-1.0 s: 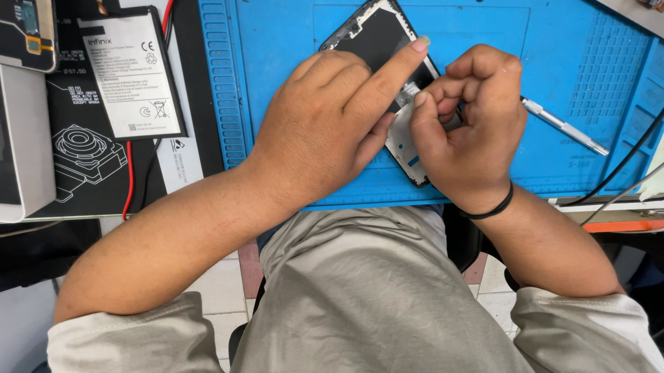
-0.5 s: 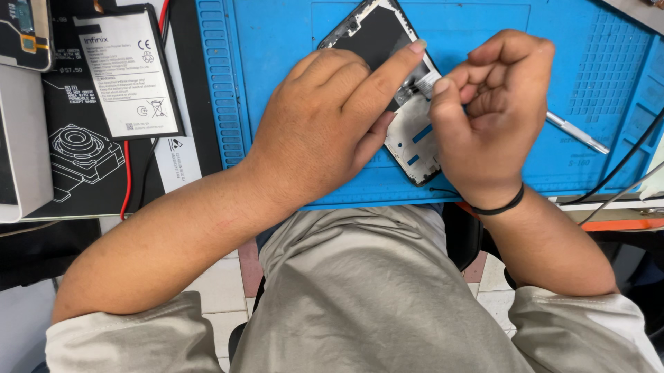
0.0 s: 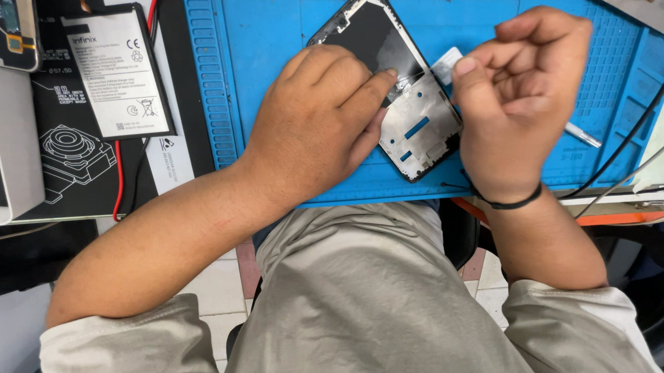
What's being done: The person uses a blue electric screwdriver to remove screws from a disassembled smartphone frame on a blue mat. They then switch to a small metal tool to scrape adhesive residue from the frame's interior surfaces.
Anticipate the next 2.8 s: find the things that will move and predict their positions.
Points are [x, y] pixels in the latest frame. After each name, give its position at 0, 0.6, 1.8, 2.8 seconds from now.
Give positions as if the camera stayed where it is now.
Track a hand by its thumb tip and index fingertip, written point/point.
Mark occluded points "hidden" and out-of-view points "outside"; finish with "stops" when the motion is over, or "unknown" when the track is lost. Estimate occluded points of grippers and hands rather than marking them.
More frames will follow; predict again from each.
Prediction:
small piece of translucent adhesive film: [447, 65] outside hidden hidden
silver metal craft knife: [579, 134] [579, 134] [579, 134] [546, 133]
left hand: [373, 119]/[387, 85] [375, 125]/[393, 87] [362, 95]/[385, 38] [306, 46]/[305, 30]
right hand: [471, 59]/[512, 40] [569, 19]/outside [538, 99]/[549, 78] [525, 116]/[529, 108]

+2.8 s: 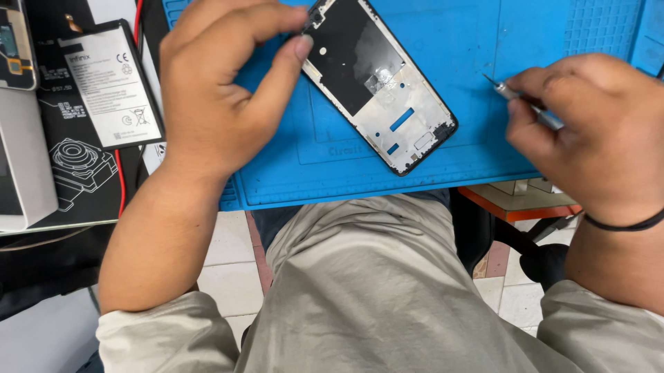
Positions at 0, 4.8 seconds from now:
silver metal craft knife: [539, 112] [505, 101]
right hand: [519, 96]/[520, 87] [401, 169]/[416, 163]

